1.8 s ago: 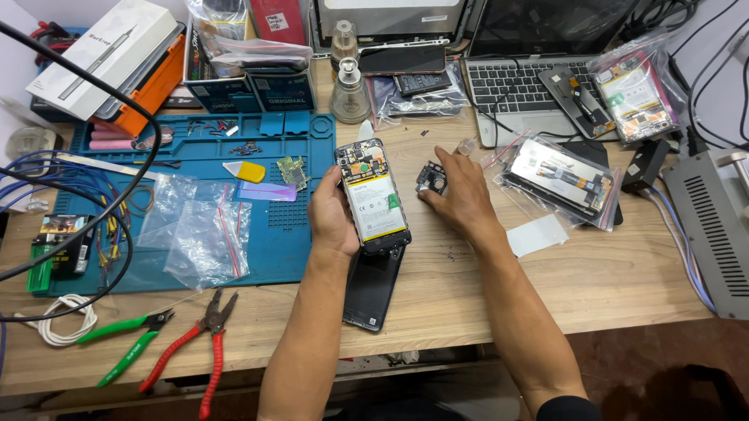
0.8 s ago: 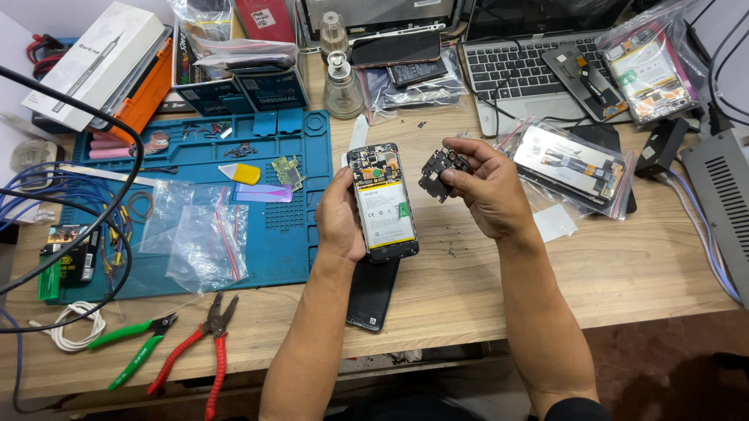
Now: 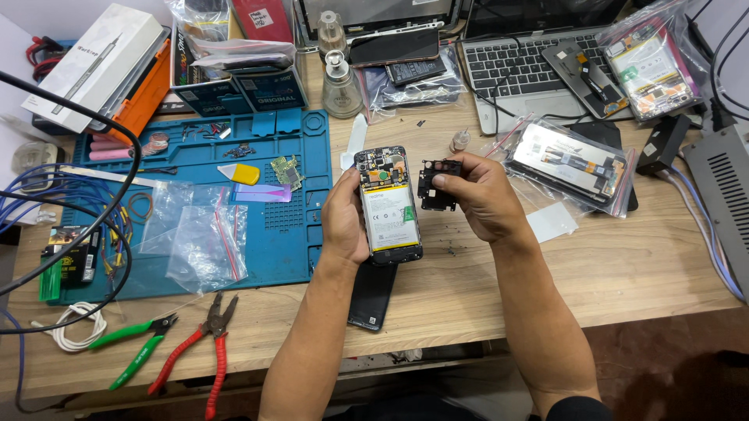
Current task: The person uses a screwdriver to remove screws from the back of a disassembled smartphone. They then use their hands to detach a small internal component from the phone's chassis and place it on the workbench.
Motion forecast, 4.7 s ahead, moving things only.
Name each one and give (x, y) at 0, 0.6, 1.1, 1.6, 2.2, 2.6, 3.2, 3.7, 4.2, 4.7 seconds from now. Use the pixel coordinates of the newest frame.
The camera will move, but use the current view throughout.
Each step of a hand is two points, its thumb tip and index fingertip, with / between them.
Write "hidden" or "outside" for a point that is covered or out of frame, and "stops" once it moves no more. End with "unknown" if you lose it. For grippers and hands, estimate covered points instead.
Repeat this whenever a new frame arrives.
opened smartphone with exposed battery: (389, 206) (393, 208) (401, 215) (408, 223) (407, 225) (410, 225) (410, 226) (411, 226) stops
small black motherboard cover plate: (440, 185) (455, 165) (419, 178) (407, 183) (409, 184) (411, 185) (414, 185) (415, 186) (419, 188) (424, 190)
left hand: (359, 171)/(374, 163) (363, 173)/(377, 168) (371, 180)/(382, 176) (376, 189)/(394, 180) (387, 186)/(405, 176) (388, 189)/(406, 187) (388, 189)/(404, 193) (391, 187)/(411, 192) (395, 193)/(415, 193) (397, 190)/(418, 189)
right hand: (429, 179)/(431, 166) (482, 141)/(434, 139) (406, 199)/(417, 155) (401, 202)/(408, 151) (404, 203)/(408, 155) (406, 202)/(409, 154) (404, 201)/(409, 163) (409, 198)/(412, 162) (412, 202)/(415, 165) (427, 181)/(427, 170)

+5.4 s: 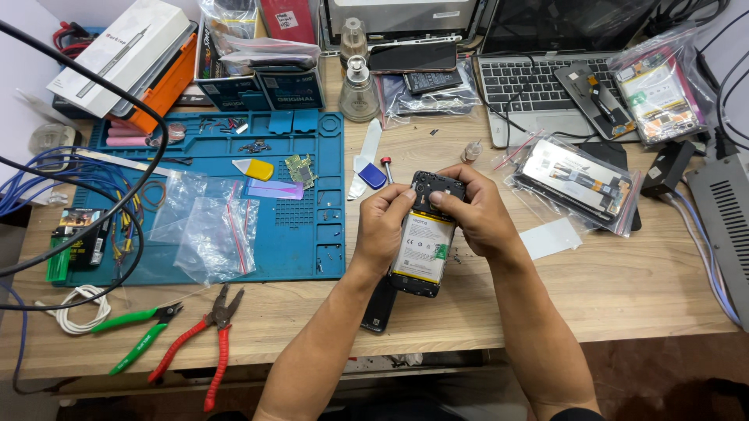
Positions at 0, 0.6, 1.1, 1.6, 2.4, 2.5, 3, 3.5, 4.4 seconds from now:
opened smartphone with exposed battery: (427, 235) (426, 233) (423, 226) (427, 224) (440, 230) (440, 233) (437, 255) (433, 258) (443, 256)
small black motherboard cover plate: (438, 194) (436, 192) (427, 185) (433, 187) (446, 202) (449, 205) (442, 215) (437, 223) (444, 215)
left hand: (414, 194)/(426, 195) (422, 208)/(431, 194) (415, 203)/(424, 191) (428, 200)/(426, 183) (443, 213)/(444, 197) (446, 216)/(449, 200) (416, 194)/(427, 206) (417, 200)/(423, 214) (426, 210)/(430, 215)
right hand: (432, 192)/(435, 177) (434, 190)/(434, 175) (436, 199)/(433, 164) (457, 179)/(443, 177) (460, 190)/(451, 192) (454, 192)/(449, 191) (439, 195)/(437, 200) (430, 203)/(430, 206) (436, 195)/(436, 200)

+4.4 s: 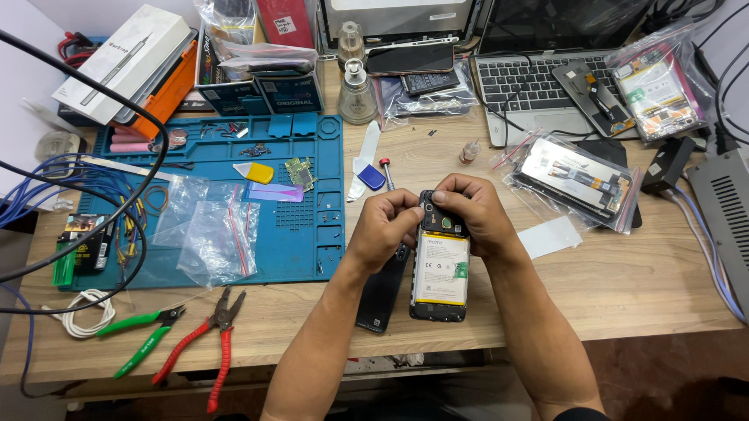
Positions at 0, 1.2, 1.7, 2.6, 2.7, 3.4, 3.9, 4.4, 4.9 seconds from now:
opened smartphone with exposed battery: (442, 256) (393, 215) (330, 194) (400, 218) (400, 221) (411, 230) (423, 241) (421, 239) (418, 236)
small black motherboard cover plate: (442, 215) (397, 174) (320, 152) (406, 179) (407, 182) (420, 190) (439, 204) (437, 200) (431, 196)
silver precision screwdriver with red cap: (390, 181) (390, 181) (390, 181) (492, 192) (488, 193) (498, 179) (483, 180) stops
left hand: (424, 210)/(429, 215) (392, 185)/(386, 181) (318, 165)/(311, 164) (397, 191)/(402, 182) (399, 194)/(407, 184) (415, 202)/(424, 193) (431, 201)/(439, 200) (434, 205)/(433, 201) (431, 200)/(430, 198)
right hand: (434, 195)/(435, 200) (481, 155)/(467, 155) (424, 183)/(422, 180) (482, 197)/(482, 185) (480, 204)/(491, 153) (487, 185)/(516, 139) (476, 184)/(509, 142) (478, 181)/(512, 142) (471, 181)/(507, 143)

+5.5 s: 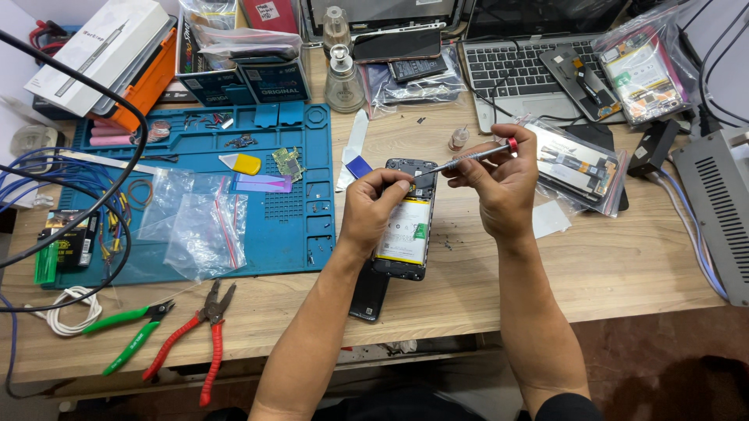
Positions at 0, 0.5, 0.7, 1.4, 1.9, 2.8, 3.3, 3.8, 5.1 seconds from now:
opened smartphone with exposed battery: (406, 219) (394, 209) (392, 208) (395, 208) (394, 207) (396, 208) (397, 212) (403, 224) (413, 240)
small black motherboard cover plate: (414, 178) (391, 168) (387, 166) (387, 166) (388, 164) (391, 168) (393, 170) (411, 187) (428, 202)
silver precision screwdriver with red cap: (466, 160) (467, 165) (451, 172) (446, 183) (447, 190) (450, 190) (455, 188) (493, 231) (474, 230)
left hand: (412, 185)/(414, 179) (397, 180)/(395, 173) (393, 178)/(392, 172) (392, 178)/(394, 174) (392, 178)/(396, 173) (393, 182)/(399, 177) (396, 183)/(399, 176) (416, 202)/(402, 165) (433, 206)/(437, 207)
right hand: (464, 160)/(497, 129) (455, 168)/(495, 133) (437, 178)/(474, 143) (429, 180)/(458, 149) (438, 183)/(460, 192) (438, 189)/(449, 186) (440, 189)/(449, 182) (492, 233)/(490, 226) (471, 231)/(478, 225)

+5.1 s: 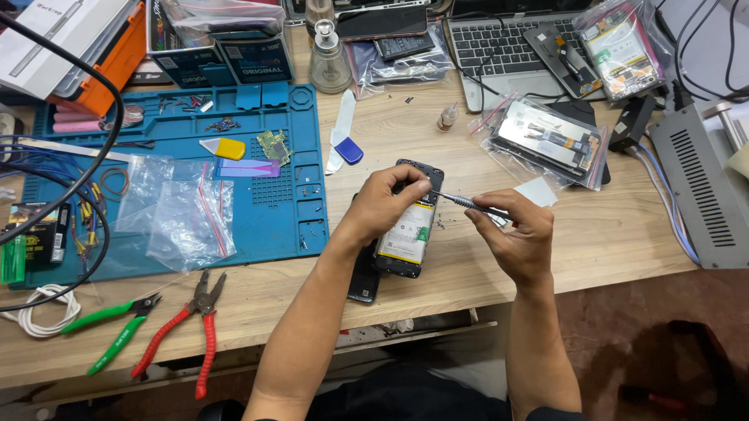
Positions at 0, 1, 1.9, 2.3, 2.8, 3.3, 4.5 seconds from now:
small black motherboard cover plate: (424, 180) (428, 181) (432, 189) stops
silver precision screwdriver with red cap: (472, 205) (480, 206) (494, 200) (490, 198) stops
left hand: (429, 183)/(432, 185) (432, 188)/(431, 189) (427, 203)/(425, 157) (435, 203)/(439, 179) (436, 206)/(438, 181) (431, 204)/(435, 178) (428, 203)/(435, 180)
right hand: (468, 207)/(476, 200) (474, 209)/(482, 199) (489, 198)/(499, 193) (475, 190)/(482, 184) (476, 191)/(483, 185) (472, 194)/(482, 187) (474, 193)/(490, 197)

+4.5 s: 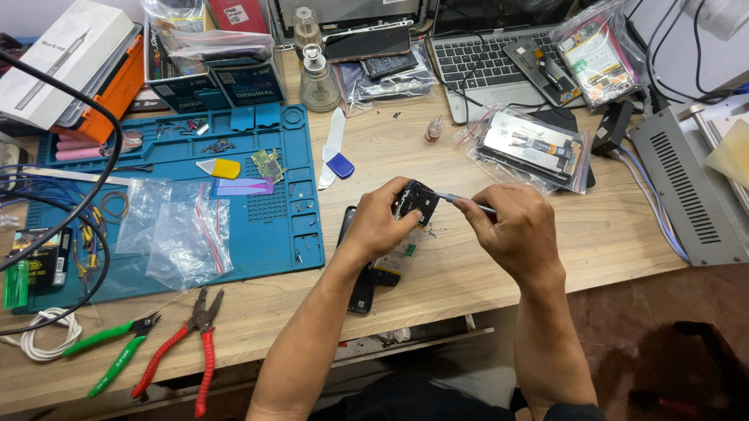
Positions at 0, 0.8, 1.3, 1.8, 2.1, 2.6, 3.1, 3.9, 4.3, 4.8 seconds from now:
opened smartphone with exposed battery: (405, 237) (403, 238) (406, 238) (403, 238) (403, 238) (403, 239) (407, 240) (387, 192) (392, 217) (432, 236)
small black motherboard cover plate: (418, 202) (416, 201) (420, 203) (416, 202) (416, 201) (416, 203) (421, 203) (365, 160) (363, 189) (399, 212)
silver precision screwdriver with red cap: (470, 203) (468, 205) (472, 208) (468, 205) (470, 201) (468, 202) (475, 206) (488, 226) (491, 246) (494, 273)
black phone back cover: (360, 283) (360, 283) (360, 283) (360, 283) (360, 283) (360, 283) (360, 283) (360, 283) (360, 283) (365, 262)
left hand: (416, 212)/(422, 190) (415, 213)/(419, 191) (419, 213)/(424, 191) (416, 211)/(421, 190) (415, 212)/(420, 191) (416, 213)/(421, 191) (421, 213)/(425, 193) (374, 165)/(357, 158) (381, 194)/(359, 187) (370, 302)/(358, 277)
right hand: (457, 201)/(473, 204) (456, 200)/(474, 208) (458, 206)/(463, 201) (455, 203)/(468, 203) (462, 195)/(478, 205) (454, 204)/(466, 195) (459, 203)/(471, 200) (476, 229)/(481, 224) (405, 264)/(434, 234) (449, 281)/(469, 253)

